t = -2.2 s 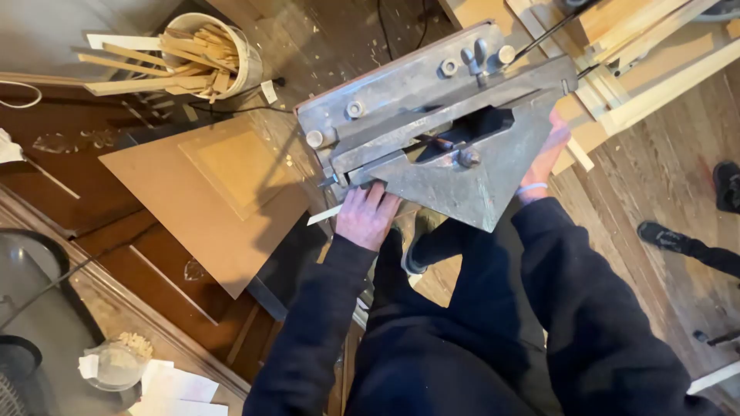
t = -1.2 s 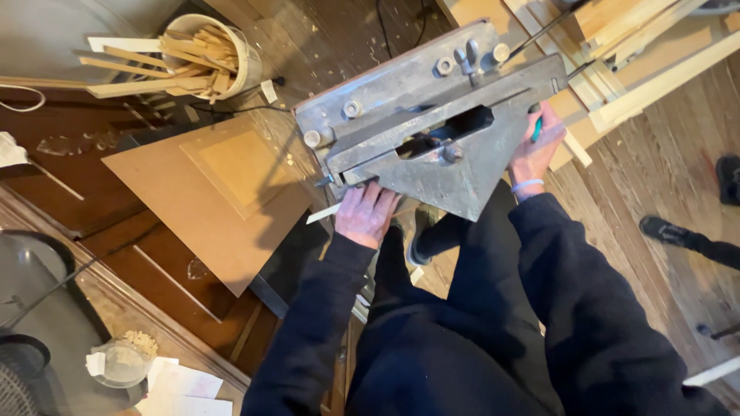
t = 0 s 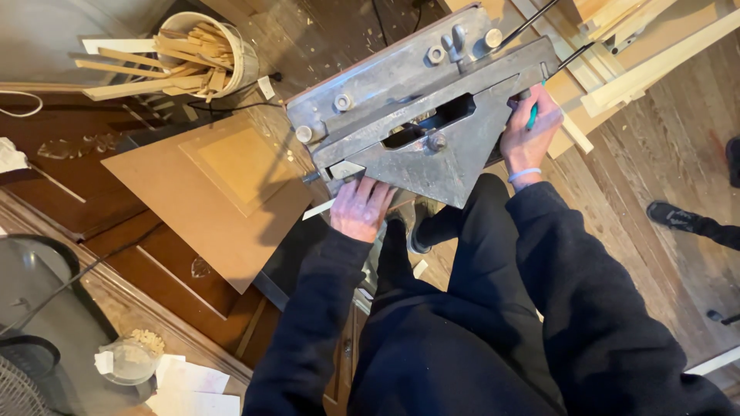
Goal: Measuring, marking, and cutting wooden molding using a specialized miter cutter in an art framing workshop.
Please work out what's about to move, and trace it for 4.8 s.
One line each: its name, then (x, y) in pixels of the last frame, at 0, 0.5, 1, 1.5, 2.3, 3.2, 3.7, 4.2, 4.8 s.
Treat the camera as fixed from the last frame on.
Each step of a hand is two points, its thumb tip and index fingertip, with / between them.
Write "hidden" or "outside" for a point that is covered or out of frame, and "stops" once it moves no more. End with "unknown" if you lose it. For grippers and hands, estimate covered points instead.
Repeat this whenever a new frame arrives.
teal pencil: (532, 117) (533, 114) (529, 117) (530, 119) (535, 121) (612, 149) (681, 196) outside outside
long wooden molding strip: (659, 62) (656, 62) (648, 63) (649, 67) (654, 62) outside stops
short mitered wooden molding piece: (320, 209) (320, 209) (315, 210) (314, 213) (326, 217) (407, 296) (500, 300) outside outside
short mitered wooden molding piece: (576, 134) (576, 134) (576, 134) (576, 134) (576, 134) (578, 116) (619, 177) outside (716, 308)
left hand: (390, 189)/(386, 179) (389, 191)/(387, 182) (386, 193)/(384, 179) (385, 193)/(383, 180) (397, 197)/(389, 178) (391, 305)/(394, 298) (506, 329)/(496, 295) outside unknown
right hand: (529, 90)/(517, 103) (530, 83)/(518, 92) (529, 85)/(518, 95) (528, 88)/(522, 96) (535, 87)/(517, 90) (588, 146)/(602, 135) (645, 198)/(652, 183) outside unknown

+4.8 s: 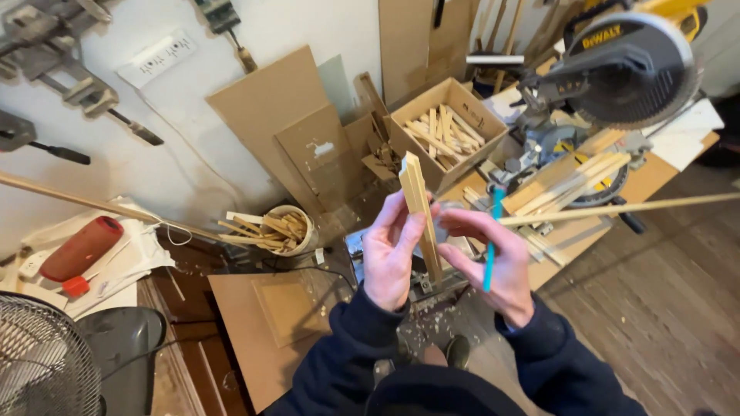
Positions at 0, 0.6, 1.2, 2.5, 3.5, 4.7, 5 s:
teal pencil: (493, 239) (470, 230) (457, 230) (663, 230) (686, 210) (639, 280) (665, 305)
long wooden molding strip: (613, 209) (613, 209) (613, 209) (613, 209) (613, 204) (566, 270) (552, 283)
short mitered wooden molding piece: (419, 217) (422, 207) (425, 207) (588, 200) (638, 201) (578, 249) (594, 278)
short mitered wooden molding piece: (424, 215) (427, 208) (429, 207) (586, 201) (640, 200) (580, 244) (601, 276)
left hand: (422, 216)/(423, 191) (426, 219)/(427, 190) (426, 222)/(427, 197) (589, 207)/(593, 187) (538, 182)/(543, 180) (491, 305)/(484, 297) (454, 349)/(456, 328)
right hand: (445, 247)/(455, 215) (428, 244)/(428, 219) (421, 243)/(421, 219) (610, 233)/(626, 206) (648, 219)/(650, 204) (611, 274)/(597, 254) (621, 312)/(615, 293)

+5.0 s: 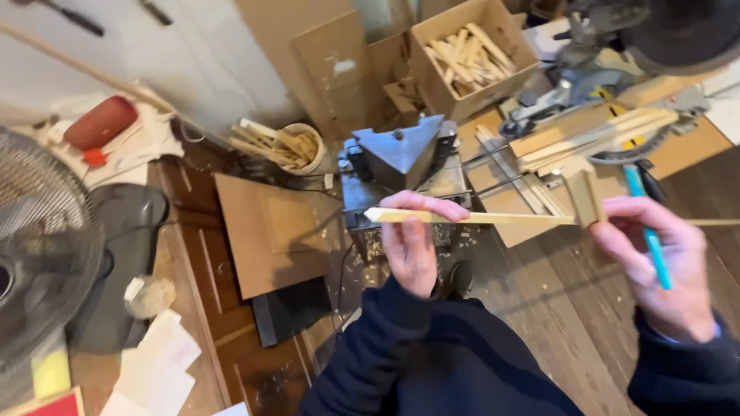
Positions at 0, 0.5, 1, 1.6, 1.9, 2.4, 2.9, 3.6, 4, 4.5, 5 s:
teal pencil: (647, 226) (627, 227) (628, 173) (668, 158) (696, 180) (542, 231) (555, 230) (529, 233) (527, 233) (532, 242) (546, 257)
long wooden molding strip: (549, 220) (529, 208) (533, 211) (543, 217) (545, 219) (555, 226) (562, 222) (556, 222) (569, 227) (581, 237) (599, 242)
short mitered wooden molding piece: (582, 194) (554, 229) (550, 175) (591, 160) (589, 190) (463, 229) (459, 224) (445, 231) (436, 231) (437, 250) (447, 265)
short mitered wooden molding piece: (590, 193) (559, 228) (555, 170) (598, 160) (592, 183) (465, 226) (461, 221) (446, 227) (436, 227) (437, 245) (446, 259)
left hand: (408, 221)/(417, 207) (386, 206)/(402, 202) (386, 208)/(400, 199) (390, 216)/(402, 202) (391, 218)/(405, 205) (371, 225)/(396, 213) (378, 222)/(400, 209) (377, 233)/(395, 225) (377, 238)/(398, 228) (377, 253)/(399, 242) (384, 261)/(410, 257)
right hand: (599, 230)/(600, 212) (579, 241)/(561, 220) (561, 209)/(599, 205) (592, 175)/(596, 141) (641, 196)/(659, 179) (494, 235)/(504, 224) (497, 230)/(512, 218) (482, 235)/(480, 221) (477, 234)/(475, 222) (477, 254)/(482, 234) (486, 263)/(495, 250)

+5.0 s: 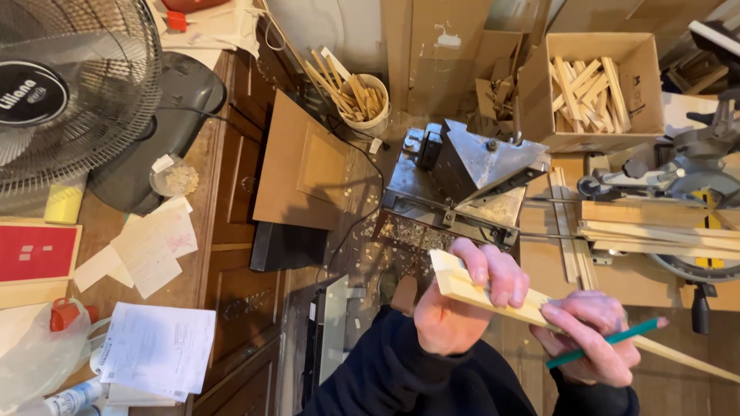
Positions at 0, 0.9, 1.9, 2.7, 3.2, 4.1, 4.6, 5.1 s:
teal pencil: (605, 342) (609, 344) (639, 353) (536, 277) (679, 272) (626, 287) (627, 272) (628, 287)
long wooden molding strip: (619, 333) (622, 331) (605, 331) (725, 365) (647, 295) (709, 304) outside (694, 314)
short mitered wooden molding piece: (499, 302) (500, 303) (504, 304) (469, 274) (508, 266) (531, 245) (525, 256) (499, 264)
short mitered wooden molding piece: (502, 296) (503, 298) (506, 300) (469, 268) (509, 261) (532, 241) (526, 251) (502, 258)
left hand: (447, 272)/(475, 281) (447, 277)/(477, 285) (500, 307)/(488, 283) (503, 286)/(512, 244) (497, 263)/(482, 250) (509, 221)/(513, 220) (503, 233)/(511, 232) (558, 282)/(544, 248)
right hand: (530, 314)/(552, 309) (528, 319)/(553, 309) (541, 342)/(582, 314) (478, 299)/(465, 260) (587, 294)/(601, 246) (581, 279)/(596, 263) (591, 292)/(568, 269) (591, 301)/(577, 274)

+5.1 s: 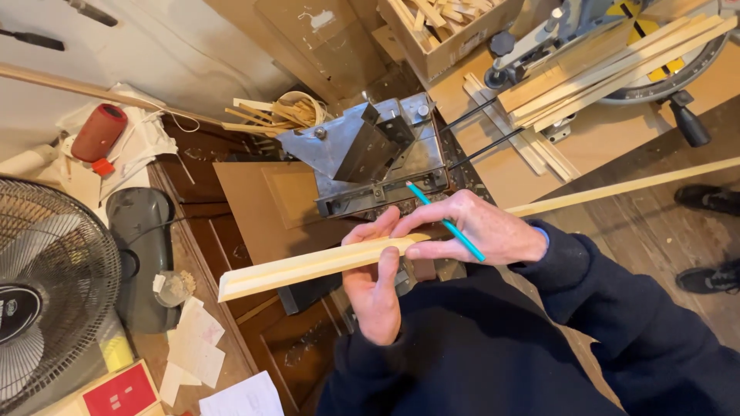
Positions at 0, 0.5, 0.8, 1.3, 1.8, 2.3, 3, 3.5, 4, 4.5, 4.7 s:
teal pencil: (446, 222) (507, 248) (482, 249) (480, 254) (478, 256) (439, 249) (695, 354) (518, 181) (534, 263) (579, 178) (531, 190)
long wooden molding strip: (520, 211) (520, 206) (518, 209) (517, 214) (519, 214) (525, 212) (515, 209) (508, 205) (507, 192) (460, 205) (445, 205)
short mitered wooden molding piece: (318, 270) (317, 271) (317, 274) (318, 275) (316, 278) (298, 274) (618, 306) (476, 148) (460, 140) stops
short mitered wooden molding piece: (318, 265) (316, 264) (316, 266) (317, 268) (315, 271) (298, 267) (621, 304) (480, 145) (463, 139) stops
left hand: (392, 249)/(372, 224) (390, 250)/(373, 230) (392, 250)/(373, 232) (396, 255)/(376, 234) (395, 257)/(374, 237) (386, 253)/(366, 233) (371, 243)/(364, 228) (372, 239)/(363, 225) (343, 235)/(338, 221) (313, 236)/(317, 224) (303, 228)/(313, 222)
right hand: (413, 258)/(399, 235) (489, 237)/(459, 221) (461, 243)/(452, 237) (456, 253)/(447, 244) (454, 255)/(443, 244) (413, 267)/(410, 237) (653, 345)/(661, 333) (497, 181)/(508, 181) (521, 256)/(515, 250) (555, 186)/(548, 177) (511, 208)/(507, 189)

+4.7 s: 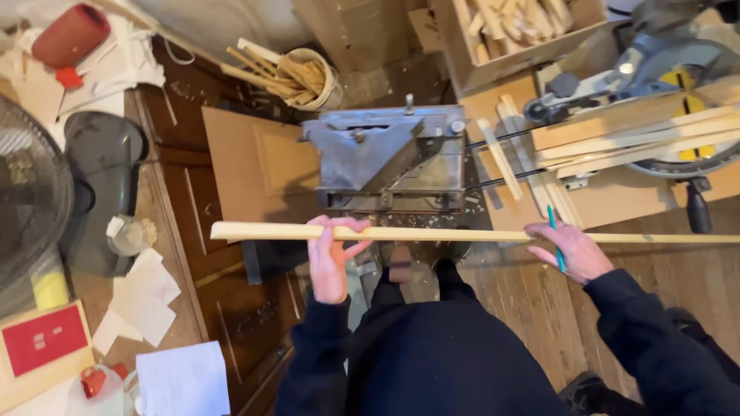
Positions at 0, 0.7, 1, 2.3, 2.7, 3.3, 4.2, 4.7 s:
teal pencil: (556, 238) (510, 230) (523, 205) (495, 182) (473, 195) (438, 214) (429, 197) (430, 211)
long wooden molding strip: (474, 236) (411, 217) (425, 202) (506, 162) (502, 152) (481, 159) (467, 157) (479, 163)
left hand: (323, 226)/(333, 221) (268, 185)/(203, 178) (303, 195)/(302, 184) (336, 187)/(335, 178) (329, 181)/(331, 171) stops
right hand: (531, 251)/(532, 230) (490, 236)/(497, 233) (502, 214)/(512, 212) (480, 184)/(483, 176) (447, 194)/(451, 182) (438, 200)/(433, 186) (416, 194)/(417, 181) (422, 200)/(421, 188)

